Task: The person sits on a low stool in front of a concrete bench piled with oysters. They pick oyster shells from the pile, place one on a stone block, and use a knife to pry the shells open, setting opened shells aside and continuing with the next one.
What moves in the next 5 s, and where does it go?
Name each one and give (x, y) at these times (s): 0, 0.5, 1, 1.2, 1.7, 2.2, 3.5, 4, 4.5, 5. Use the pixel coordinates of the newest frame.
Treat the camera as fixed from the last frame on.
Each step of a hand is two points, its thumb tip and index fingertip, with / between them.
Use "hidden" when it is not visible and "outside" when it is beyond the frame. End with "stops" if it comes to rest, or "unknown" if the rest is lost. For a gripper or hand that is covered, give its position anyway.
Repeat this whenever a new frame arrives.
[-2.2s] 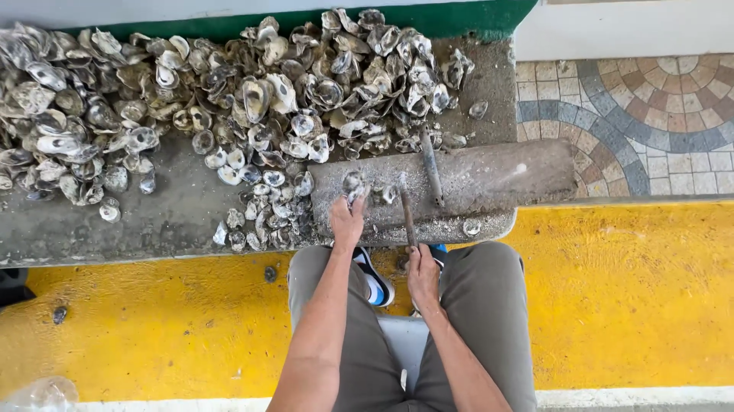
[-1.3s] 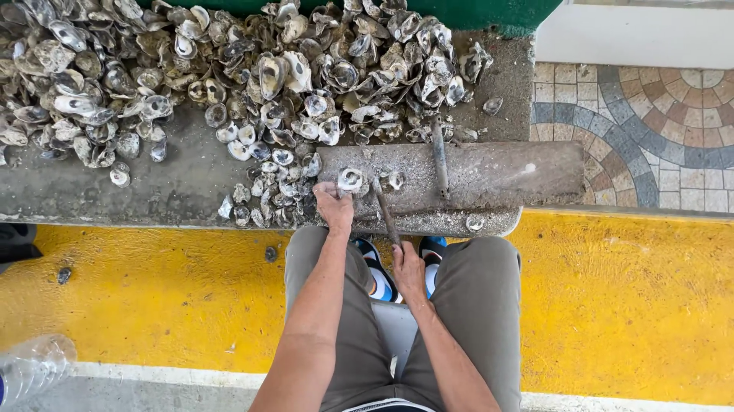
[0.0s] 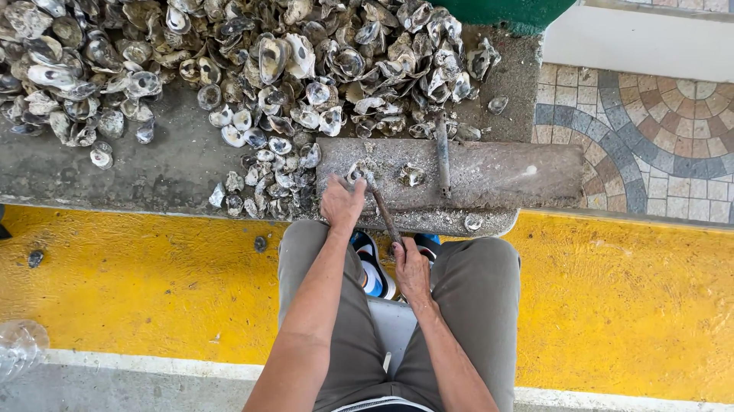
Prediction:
rusty metal hammer: (384, 212) (392, 206) (392, 209) (386, 212) (388, 211) (385, 210) (401, 206) stops
round pearly oyster shell: (360, 173) (360, 179) (363, 177) (360, 179) (359, 180) (363, 179) (366, 179) (361, 179) (371, 188) (352, 176)
left hand: (360, 183)/(347, 185) (351, 180)/(345, 170) (358, 177)/(345, 177) (357, 178)/(348, 178) (357, 178)/(348, 177) (361, 179)/(351, 185) (359, 176)/(350, 184) (358, 178)/(348, 183) (355, 191)/(364, 176) (357, 188)/(349, 182)
right hand: (397, 244)/(401, 240) (401, 241)/(405, 235) (398, 240)/(404, 233) (389, 241)/(395, 235) (396, 235)/(393, 245) (387, 238)/(388, 249) (404, 231)/(409, 231) (402, 231)/(406, 232) (407, 235)/(407, 237) (402, 238)/(400, 240)

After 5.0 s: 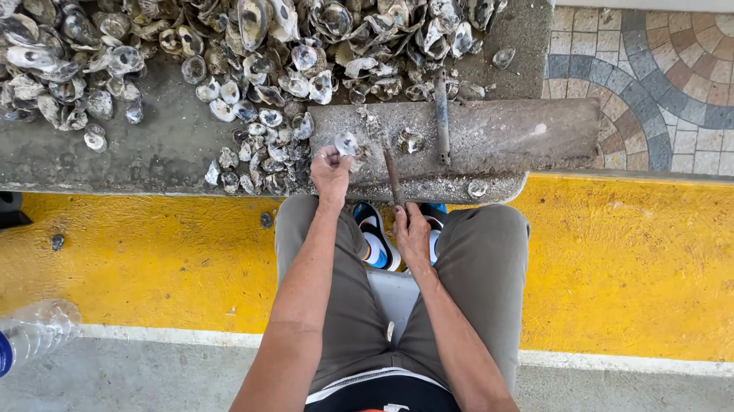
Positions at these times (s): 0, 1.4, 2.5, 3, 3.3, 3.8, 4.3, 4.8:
round pearly oyster shell: (346, 145) (340, 141) (359, 147) (363, 150) (364, 156) (355, 159) stops
right hand: (399, 207)/(397, 209) (397, 211)/(402, 211) (391, 217)/(395, 224) (400, 216)/(394, 227) (400, 214)/(392, 225) (401, 208)/(400, 209) stops

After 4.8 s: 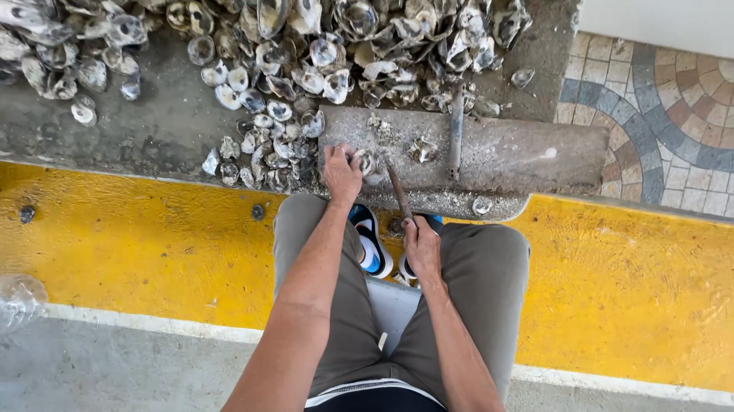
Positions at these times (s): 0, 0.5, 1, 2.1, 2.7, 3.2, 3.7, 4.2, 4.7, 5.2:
rusty metal hammer: (399, 191) (401, 178) (465, 153) (444, 168) (403, 187) (408, 190) (409, 191) (412, 192) (411, 184) (407, 186)
round pearly oyster shell: (366, 162) (358, 155) (374, 154) (373, 148) (372, 160) (377, 158) (377, 159) (378, 159) (378, 154) (377, 153)
left hand: (355, 156)/(351, 151) (349, 153)/(344, 153) (370, 163)/(368, 169) (367, 150)/(364, 153) (369, 159)/(364, 167) (373, 162)/(365, 169) (375, 159)/(366, 166) (379, 159)/(364, 167) (379, 163)/(363, 169) (377, 164)/(366, 172)
right hand: (410, 219)/(408, 220) (412, 204)/(410, 209) (467, 202)/(454, 203) (451, 206)/(450, 206) (415, 217)/(422, 211) (417, 220)/(422, 218) (417, 221)/(422, 219) (420, 227)/(423, 224) (420, 220)/(423, 218) (412, 221)/(415, 222)

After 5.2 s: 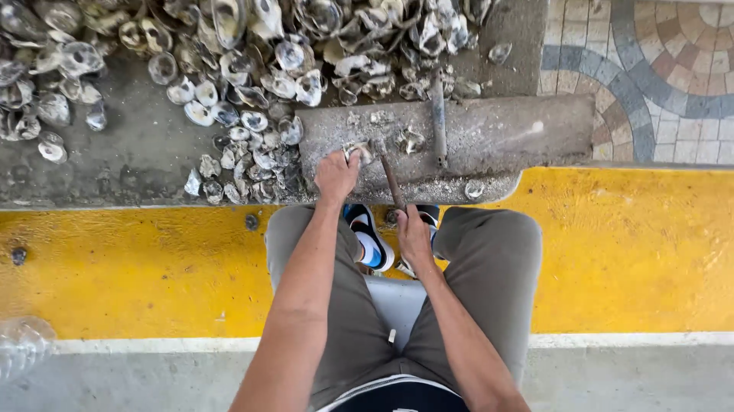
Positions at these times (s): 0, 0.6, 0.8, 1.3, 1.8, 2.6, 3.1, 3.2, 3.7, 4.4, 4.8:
rusty metal hammer: (392, 182) (401, 171) (402, 177) (402, 176) (393, 185) (397, 183) (406, 178) (406, 169) (401, 182) (408, 163) (408, 168)
left hand: (359, 164)/(350, 172) (353, 159)/(342, 164) (353, 158)/(343, 162) (352, 157)/(342, 162) (350, 158)/(340, 164) (348, 163)/(348, 159) (348, 165)/(346, 156) (348, 165)/(346, 156) (343, 159)/(347, 153) (351, 166)/(348, 172) (353, 166)/(352, 170)
right hand: (402, 215)/(405, 216) (410, 208)/(409, 213) (407, 209)/(406, 211) (405, 213)/(404, 216) (400, 217)/(400, 221) (407, 216)/(403, 221) (416, 211)/(418, 212) (417, 211)/(419, 212) (416, 211)/(421, 213) (418, 195)/(418, 198) (421, 202)/(414, 211)

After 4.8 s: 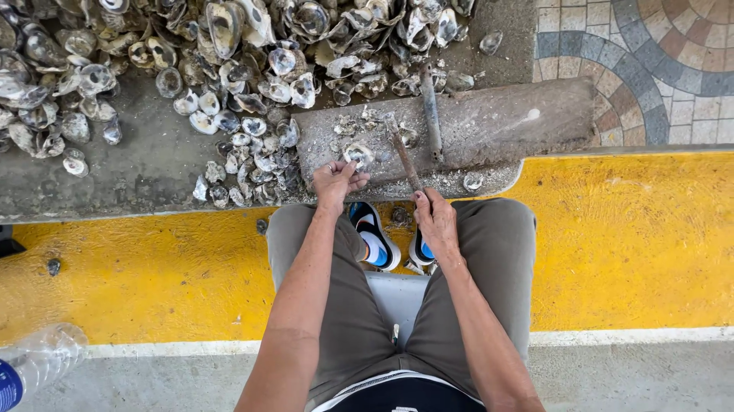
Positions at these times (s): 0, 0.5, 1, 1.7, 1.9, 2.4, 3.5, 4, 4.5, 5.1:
rusty metal hammer: (405, 159) (491, 129) (492, 115) (483, 117) (473, 122) (459, 128) (388, 162) (383, 161) (389, 153) (422, 137)
gray metal oyster knife: (431, 114) (431, 114) (434, 98) (361, 148) (351, 164) (338, 157) (342, 159) (341, 162) (341, 160) (406, 169)
round pearly oyster shell: (357, 154) (368, 155) (375, 155) stops
left hand: (352, 161)/(352, 165) (374, 156)/(368, 163) (446, 127)/(424, 121) (350, 164)/(351, 159) (340, 178)/(338, 166) (332, 169)/(331, 159) (339, 172)/(333, 158) (339, 172)/(333, 162) (338, 173)/(329, 163) (405, 206)/(390, 179)
right hand: (419, 193)/(414, 201) (478, 168)/(467, 177) (481, 151)/(468, 161) (476, 153)/(464, 165) (467, 158)/(459, 169) (456, 163)/(452, 175) (410, 195)/(413, 178) (405, 191)/(403, 161) (411, 193)/(409, 163) (400, 182)/(413, 183)

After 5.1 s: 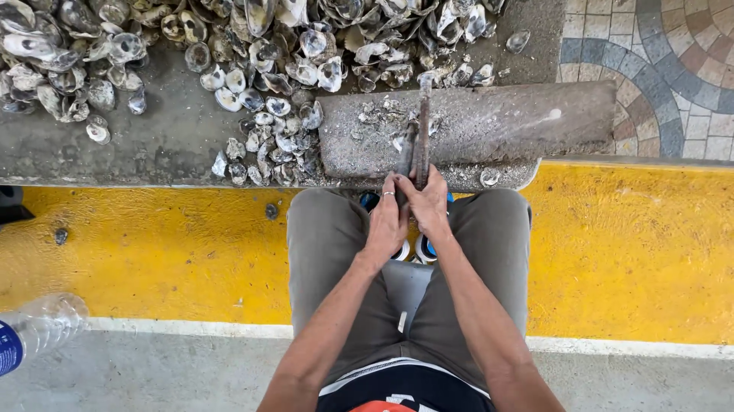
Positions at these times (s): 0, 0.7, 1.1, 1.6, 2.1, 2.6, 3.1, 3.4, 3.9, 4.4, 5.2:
rusty metal hammer: (423, 135) (429, 143) (442, 146) (459, 143) (454, 146) (439, 159) (439, 162) (438, 161) (442, 159) (444, 158) (450, 159)
gray metal oyster knife: (405, 164) (409, 181) (415, 180) (420, 180) (418, 177) (414, 185) (415, 184) (414, 186) (417, 182) (418, 177) (422, 177)
round pearly oyster shell: (399, 143) (390, 150) (388, 150) (383, 147) (373, 149) (383, 167) (372, 162) hidden hidden hidden hidden
rough gray-white oyster shell: (372, 53) (372, 53) (372, 53) (372, 53) (372, 53) (372, 53) (372, 53) (372, 53) (372, 53) (381, 41) (394, 136)
left hand: (402, 201)/(389, 173) (390, 154)/(382, 133) (388, 153)/(382, 140) (384, 152)/(369, 141) (371, 152)/(366, 144) (375, 167)/(370, 168) (366, 162)/(363, 164) (184, 67)/(184, 73) (364, 105)/(365, 103) (375, 62)/(376, 45) (390, 154)/(390, 146)
right hand: (399, 177)/(411, 179) (405, 196)/(420, 193) (413, 193)/(427, 191) (419, 192)/(434, 190) (418, 190)/(431, 188) (413, 192)/(425, 189) (414, 192)/(425, 190) (414, 194)/(424, 191) (416, 190)/(425, 188) stops

